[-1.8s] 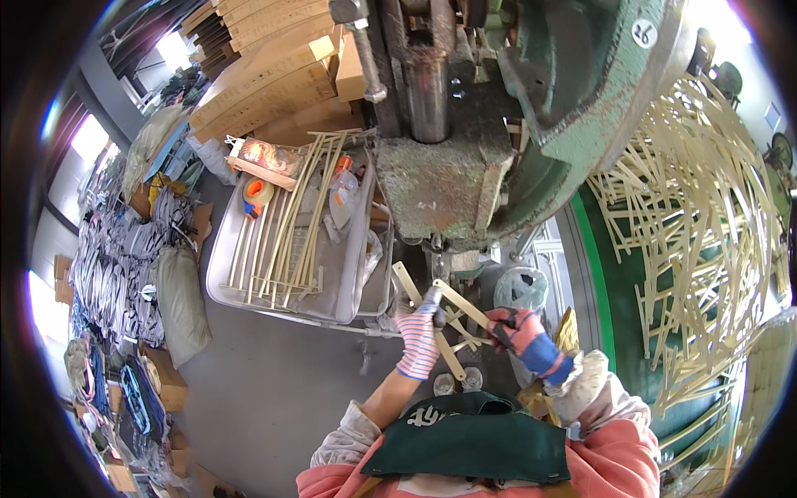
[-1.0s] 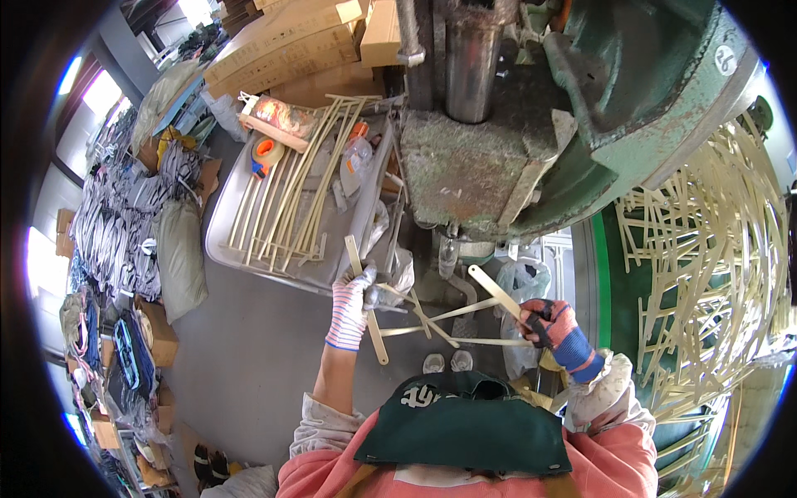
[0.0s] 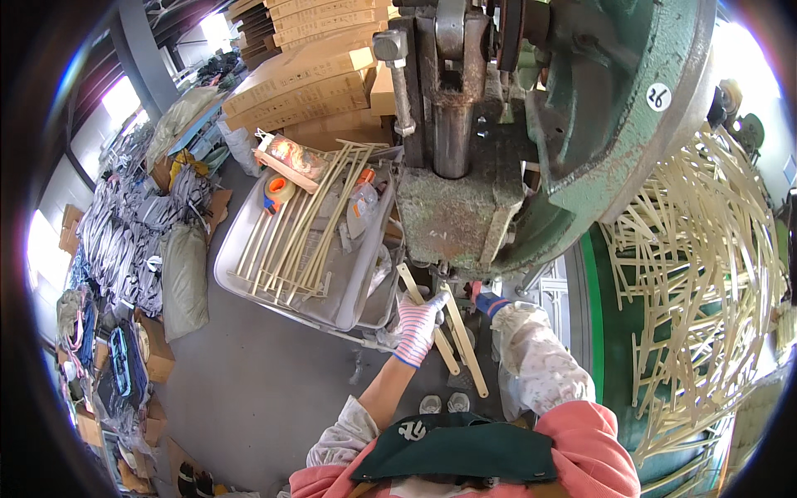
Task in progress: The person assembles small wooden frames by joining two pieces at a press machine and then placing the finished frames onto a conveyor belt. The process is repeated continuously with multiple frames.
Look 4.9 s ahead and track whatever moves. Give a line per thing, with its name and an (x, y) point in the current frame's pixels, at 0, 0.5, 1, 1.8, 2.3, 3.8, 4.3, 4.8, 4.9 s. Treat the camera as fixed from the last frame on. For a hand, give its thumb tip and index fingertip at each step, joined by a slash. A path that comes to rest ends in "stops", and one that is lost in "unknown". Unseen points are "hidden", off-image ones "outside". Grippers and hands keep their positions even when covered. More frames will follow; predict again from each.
pale wooden two-rail frame piece (1): (430, 320) (414, 346) (405, 347) (400, 333) (391, 340) (402, 328) (404, 315) stops
pale wooden two-rail frame piece (2): (464, 341) (482, 325) (476, 330) (468, 333) (470, 330) (469, 318) (477, 319) stops
left hand: (445, 293)/(429, 290) (421, 324)/(427, 313) (419, 332)/(424, 303) (416, 315)/(427, 306) (406, 327)/(416, 308) (426, 319)/(442, 295) (399, 324)/(397, 333) stops
right hand: (464, 289)/(463, 287) (485, 295)/(480, 291) (476, 288)/(467, 279) (474, 278)/(472, 275) (471, 276)/(470, 273) (462, 311)/(475, 280) (484, 322)/(480, 336) stops

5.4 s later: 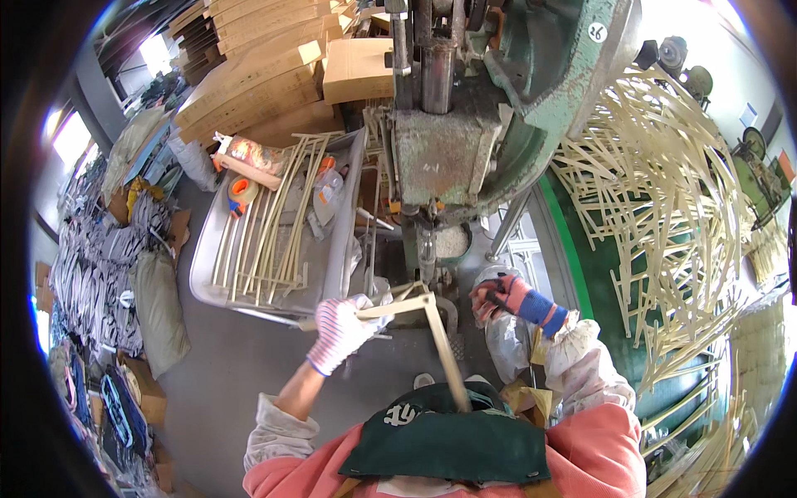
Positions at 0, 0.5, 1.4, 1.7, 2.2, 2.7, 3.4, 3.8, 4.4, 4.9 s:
pale wooden two-rail frame piece (1): (374, 311) (348, 350) (483, 311) (471, 281) (461, 297) (467, 294) (466, 294) (467, 299) (464, 301) (455, 300)
pale wooden two-rail frame piece (2): (447, 355) (363, 407) (409, 383) (428, 297) (415, 301) (418, 306) (420, 306) (422, 304) (413, 300) (401, 295)
left hand: (390, 317)/(368, 308) (176, 380)/(182, 383) (440, 371)/(438, 372) (446, 251)/(438, 265) (440, 263)/(433, 273) (425, 266)/(426, 267) (424, 264)/(427, 253) (425, 261)/(421, 244) (424, 255)/(429, 246) (427, 252)/(431, 255)
right hand: (485, 294)/(474, 296) (509, 312)/(491, 314) (486, 314)/(486, 320) (467, 278)/(463, 280) (452, 257)/(447, 255) (475, 258)/(466, 259) (450, 250)/(442, 244) (441, 251)/(437, 240) (440, 257)/(442, 256) (443, 254)/(440, 257)

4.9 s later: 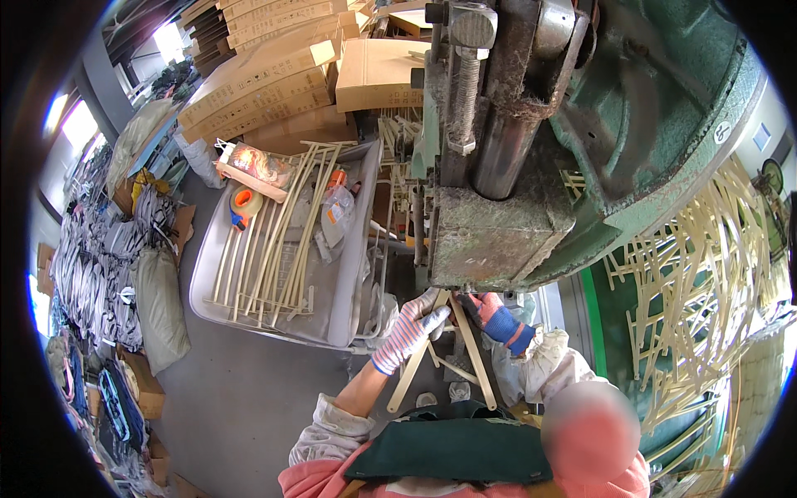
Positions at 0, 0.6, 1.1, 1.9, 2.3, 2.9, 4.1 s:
pale wooden two-rail frame piece (1): (472, 351) (464, 355) (469, 356) (485, 329) (492, 326) (556, 376) (772, 382)
pale wooden two-rail frame piece (2): (417, 352) (407, 348) (410, 350) (412, 345) (415, 349) (481, 414) (746, 384)
left hand: (448, 307)/(452, 309) (448, 312)/(446, 319) (450, 304)/(454, 303) (409, 349)/(416, 359) (415, 360)/(415, 361) (484, 437)/(474, 424) outside
right hand: (461, 296)/(457, 297) (458, 303)/(453, 295) (455, 307)/(455, 295) (492, 336)/(484, 336) (497, 332)/(496, 327) (565, 390)/(569, 382) (674, 486)/(687, 480)

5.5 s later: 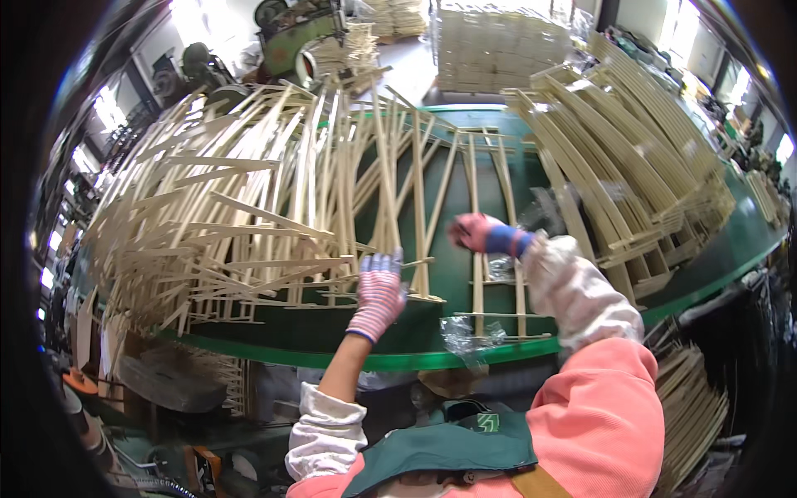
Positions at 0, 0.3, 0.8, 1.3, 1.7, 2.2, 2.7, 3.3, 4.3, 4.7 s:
pale wooden two-rail frame piece (3): (496, 237) (496, 237) (502, 232) (534, 86) (604, 65) (351, 444) outside outside outside outside
pale wooden two-rail frame piece (4): (496, 237) (496, 237) (502, 232) (539, 90) (616, 77) (373, 443) outside outside (326, 369) outside
left hand: (409, 286)/(396, 249) (443, 300)/(441, 276) (471, 351)/(460, 328) (475, 349)/(455, 322) (536, 328)/(504, 302) (407, 474)/(336, 485) outside/(286, 493) outside outside outside
right hand: (450, 270)/(446, 260) (497, 345)/(499, 325) (502, 320)/(502, 318) (584, 39)/(589, 28) unknown

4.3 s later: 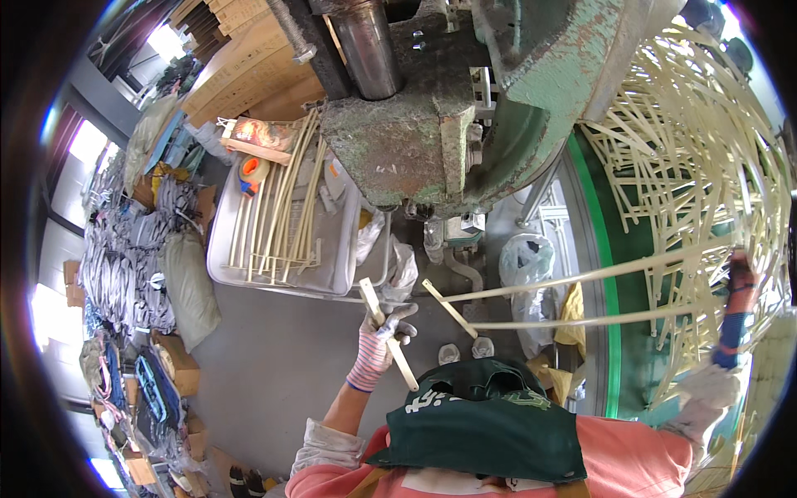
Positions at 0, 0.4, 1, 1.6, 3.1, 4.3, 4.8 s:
pale wooden two-rail frame piece (3): (389, 336) (402, 275) (402, 257) (405, 284) (367, 292) (345, 294) (322, 388)
pale wooden two-rail frame piece (4): (585, 299) (465, 264) (457, 283) (433, 284) (446, 289) (449, 302) (339, 444)
left hand: (392, 316)/(390, 305) (430, 244)/(405, 246) (435, 230)/(426, 235) (429, 265)/(425, 258) (410, 268)/(419, 253) (392, 286)/(375, 276) (177, 371)/(183, 371)
right hand: (731, 265)/(728, 255) (478, 269)/(472, 267) (472, 270)/(467, 272) (451, 223)/(448, 224) (450, 280)/(461, 246) (474, 292)/(465, 287) (526, 298)/(522, 293)

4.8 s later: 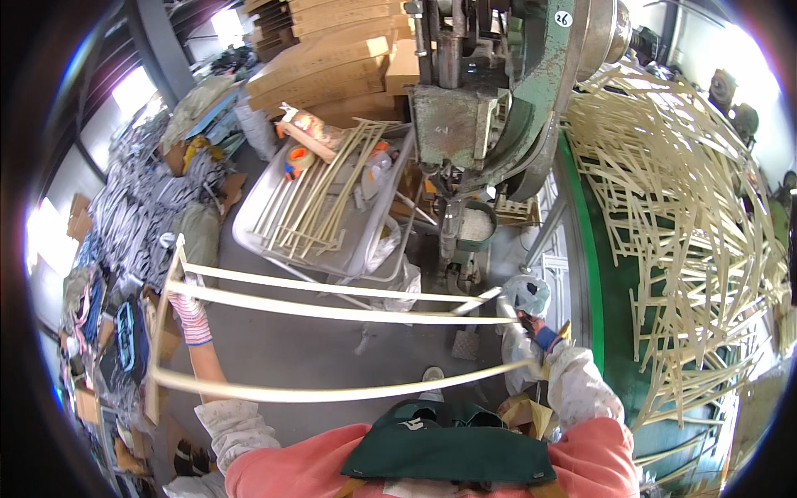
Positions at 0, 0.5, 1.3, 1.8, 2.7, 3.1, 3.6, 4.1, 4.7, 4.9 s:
pale wooden two-rail frame piece (3): (342, 289) (410, 344) (479, 270) (479, 263) (477, 258) (479, 258) (478, 259) (481, 267) (477, 270) (473, 272)
pale wooden two-rail frame piece (4): (336, 351) (370, 386) (433, 283) (431, 262) (432, 271) (436, 267) (436, 269) (435, 267) (427, 262) (423, 261)
left hand: (191, 273)/(195, 279) (256, 351)/(262, 349) (453, 241)/(450, 248) (458, 225)/(455, 230) (437, 245)/(442, 246) (441, 235)/(444, 242) (442, 235)/(446, 229) (442, 231)/(442, 217) (443, 224)/(450, 221) (443, 223)/(451, 221)
right hand: (518, 313)/(516, 310) (514, 327)/(508, 333) (477, 267)/(473, 268) (479, 257)/(473, 260) (515, 273)/(516, 269) (514, 271)/(517, 266) (487, 246)/(489, 240) (459, 232)/(459, 225) (455, 229)/(455, 241) (460, 229)/(453, 238)

